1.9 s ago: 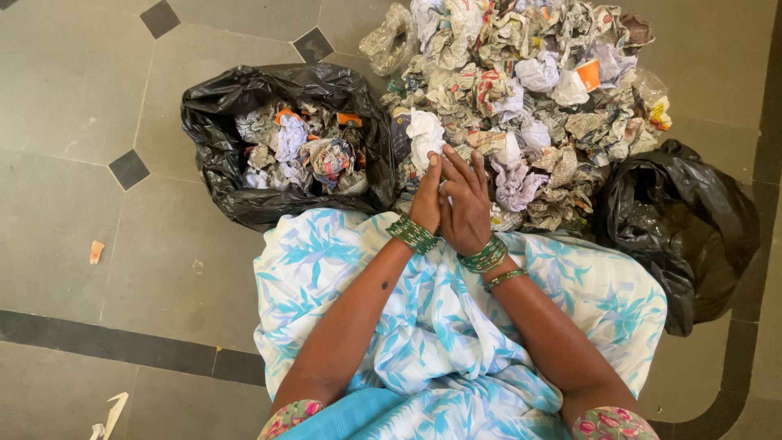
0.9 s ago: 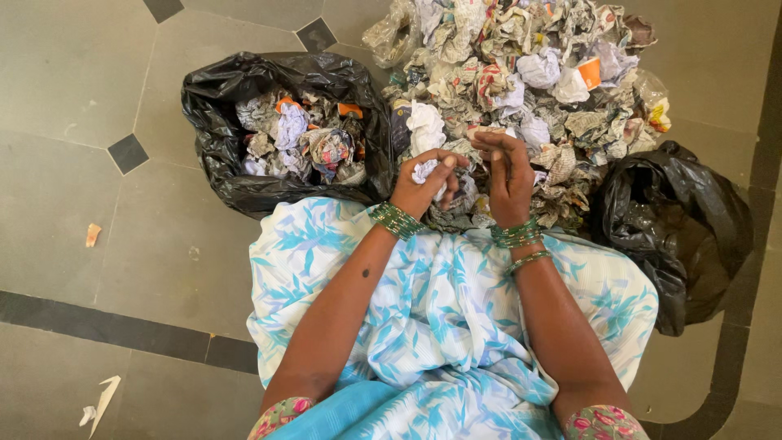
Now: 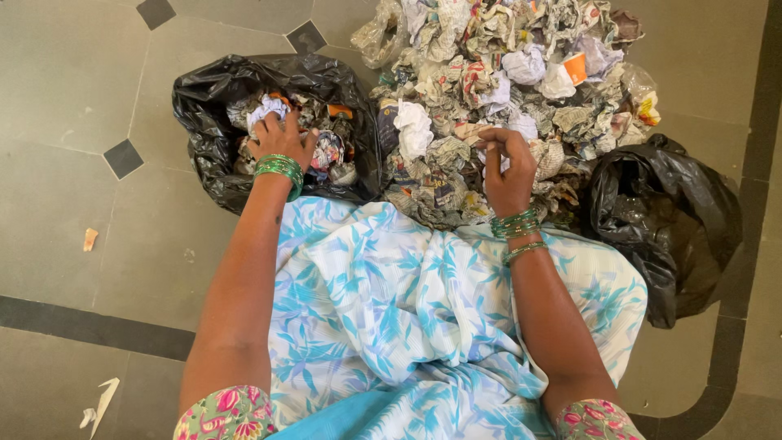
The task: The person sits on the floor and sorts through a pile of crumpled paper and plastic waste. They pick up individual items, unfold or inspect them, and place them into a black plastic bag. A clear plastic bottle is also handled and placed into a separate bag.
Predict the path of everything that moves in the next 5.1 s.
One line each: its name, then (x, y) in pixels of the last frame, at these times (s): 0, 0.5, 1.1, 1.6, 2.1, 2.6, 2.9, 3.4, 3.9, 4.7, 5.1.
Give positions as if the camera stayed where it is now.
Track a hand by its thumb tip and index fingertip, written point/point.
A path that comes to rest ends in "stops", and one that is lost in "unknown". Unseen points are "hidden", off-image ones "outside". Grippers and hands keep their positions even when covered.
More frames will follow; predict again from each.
crumpled white paper sheet: hidden hidden hidden (498, 137) (510, 118) (439, 148) (445, 152) (436, 155) (443, 156) (448, 148) (457, 148)
left hand: (314, 134)/(295, 120) (378, 130)/(363, 110) (441, 171)/(444, 163) (439, 168)/(445, 160) (440, 166)/(445, 158) (447, 158)/(432, 142) (444, 157)/(435, 145) (428, 141)/(421, 141) (431, 142)/(423, 140) (413, 140)/(415, 135) (390, 136)/(402, 140)
right hand: (493, 143)/(486, 137) (496, 141)/(491, 133) (493, 151)/(510, 123) (489, 151)/(503, 130) (512, 134)/(525, 116) (448, 171)/(455, 145) (464, 161)/(467, 144) (461, 165)/(471, 151) (466, 158)/(474, 138) (482, 153)/(492, 133) (532, 132)/(528, 136)

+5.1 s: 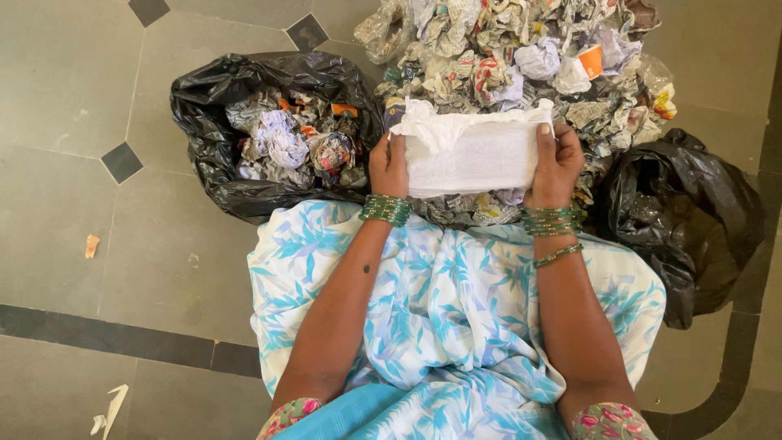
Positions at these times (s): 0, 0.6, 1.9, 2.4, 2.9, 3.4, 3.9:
crumpled white paper sheet: (472, 152) (474, 150) (468, 142) (443, 163) (470, 154) (476, 162) hidden
left hand: (397, 136)/(408, 139) (403, 128)/(413, 134) (450, 155)/(438, 113) (438, 156)/(448, 136) (452, 163)/(456, 145) (445, 156)/(463, 161) (445, 145)/(481, 147)
right hand: (545, 129)/(541, 133) (541, 129)/(540, 123) (472, 169)/(492, 127) (452, 187)/(436, 151) (488, 154)/(478, 142) (475, 160)/(465, 144) (450, 175)/(452, 163)

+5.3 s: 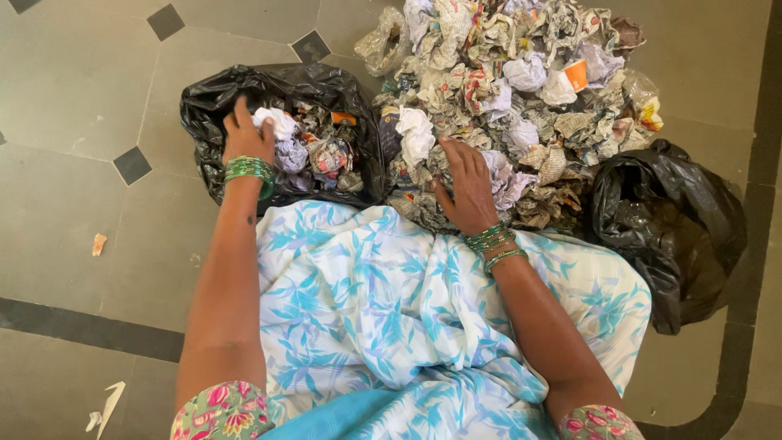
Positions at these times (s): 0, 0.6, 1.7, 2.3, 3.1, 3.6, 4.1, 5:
crumpled white paper sheet: (275, 122) (291, 109) stops
orange paper cup: (575, 76) (575, 76) (575, 76) (578, 66) (528, 162) (464, 168) (448, 162) (403, 140)
crumpled lavender lined paper sheet: (599, 61) (599, 61) (599, 61) (603, 59) (504, 141) (498, 137) stops
left hand: (271, 122)/(242, 98) (325, 212)/(331, 185) (455, 193)/(457, 159) (455, 184)/(458, 170) (466, 178)/(461, 164) (459, 170)/(473, 158) (449, 163)/(446, 155) (402, 136)/(403, 134)
right hand: (437, 182)/(444, 138) (439, 177)/(444, 135) (498, 146)/(500, 126) (583, 94)/(575, 68) (515, 162)/(535, 149) (468, 164)/(464, 140) (447, 178)/(448, 140) (482, 155)/(480, 139)

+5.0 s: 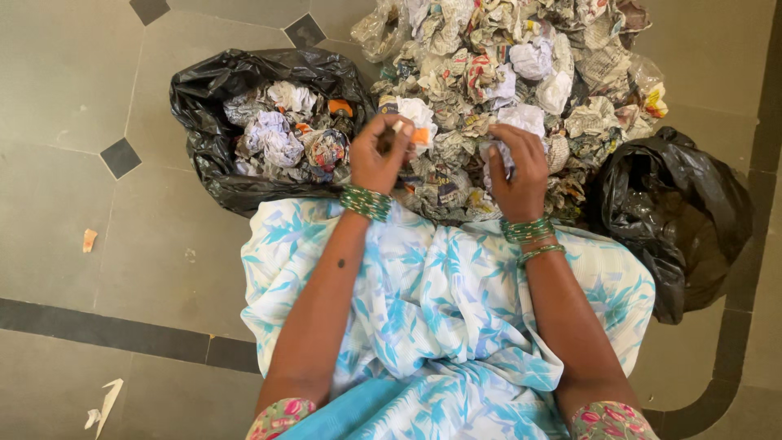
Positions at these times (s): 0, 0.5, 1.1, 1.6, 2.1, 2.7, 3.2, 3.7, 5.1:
orange paper cup: (413, 132) (272, 119) (293, 113) stops
crumpled lavender lined paper sheet: (520, 126) (520, 126) (517, 133) (461, 144) (468, 136) (468, 155) (462, 139) (490, 137) (461, 170)
left hand: (410, 127)/(410, 124) (271, 122)/(257, 109) (437, 164)/(436, 144) (460, 161)/(450, 138) (434, 139)/(434, 131) (445, 141)/(442, 116) (431, 144)/(420, 166) (437, 140)/(432, 122) (434, 136)/(437, 134)
right hand: (492, 147)/(492, 131) (514, 145)/(519, 121) (501, 158)/(529, 129) (463, 174)/(481, 134) (488, 158)/(500, 142) (466, 180)/(480, 137) (491, 159)/(500, 136) (553, 135)/(574, 113) (486, 168)/(492, 134)

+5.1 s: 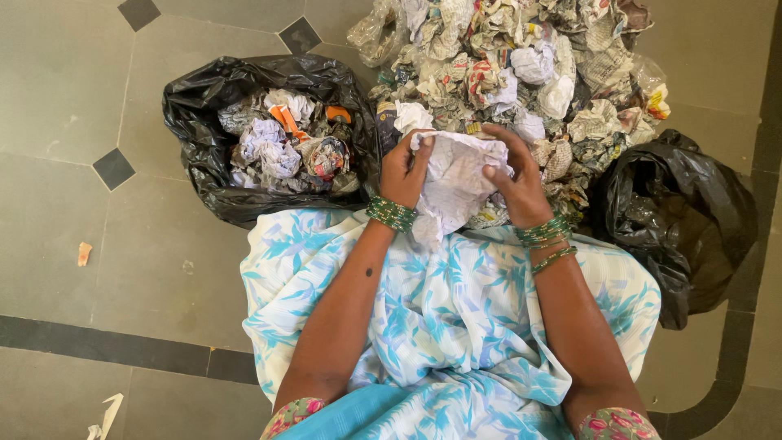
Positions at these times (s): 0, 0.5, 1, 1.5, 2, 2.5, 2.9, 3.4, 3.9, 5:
crumpled lavender lined paper sheet: (456, 177) (462, 174) (488, 164) (467, 146) (474, 149) (480, 144) (478, 144) (430, 137) (471, 155) (475, 167)
left hand: (430, 140)/(433, 137) (416, 136)/(416, 131) (451, 165)/(433, 141) (405, 130)/(407, 129) (454, 169)/(458, 137) (437, 180)/(427, 106) (440, 173)/(424, 101) (418, 139)/(419, 155) (449, 156)/(460, 153) (463, 174)/(471, 158)
right hand: (483, 171)/(488, 137) (513, 146)/(509, 145) (562, 132)/(549, 136) (494, 155)/(544, 97) (526, 144)/(522, 126) (513, 184)/(543, 104) (511, 172)/(548, 104) (438, 205)/(429, 169) (484, 171)/(483, 147) (479, 176)/(462, 148)

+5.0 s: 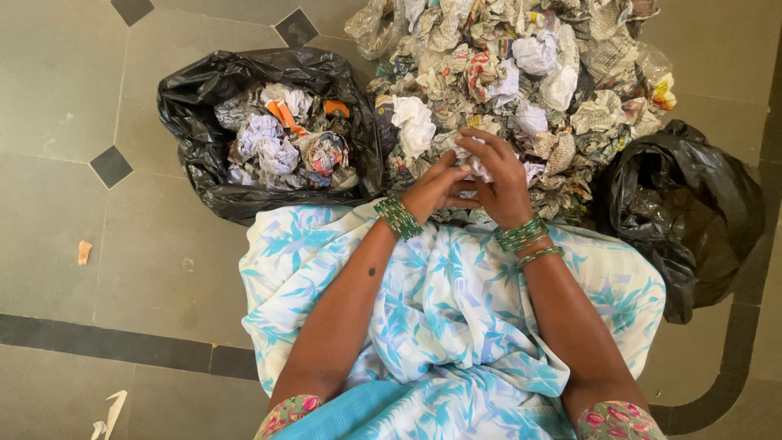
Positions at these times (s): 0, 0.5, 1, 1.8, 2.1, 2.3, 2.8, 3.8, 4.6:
crumpled lavender lined paper sheet: (473, 160) (477, 171) (431, 156) (392, 150) (322, 124) (256, 104) (255, 109) (253, 118) (253, 118)
crumpled white paper wad: (560, 86) (560, 86) (560, 86) (560, 86) (560, 86) (560, 86) (560, 86) (562, 75) (462, 138)
left hand: (461, 167)/(470, 152) (470, 163)/(483, 145) (436, 135)/(449, 137) (378, 126)/(394, 162) (321, 93)/(339, 130) (271, 89)/(258, 81) (302, 120)/(267, 73) (456, 158)/(463, 151) (434, 141)/(446, 137)
right hand: (478, 169)/(460, 141) (462, 180)/(460, 163) (439, 189)/(448, 140) (498, 142)/(501, 117) (510, 136)/(510, 117) (516, 134)/(515, 116) (542, 128)/(548, 104) (548, 115)/(567, 82) (478, 145)/(481, 132)

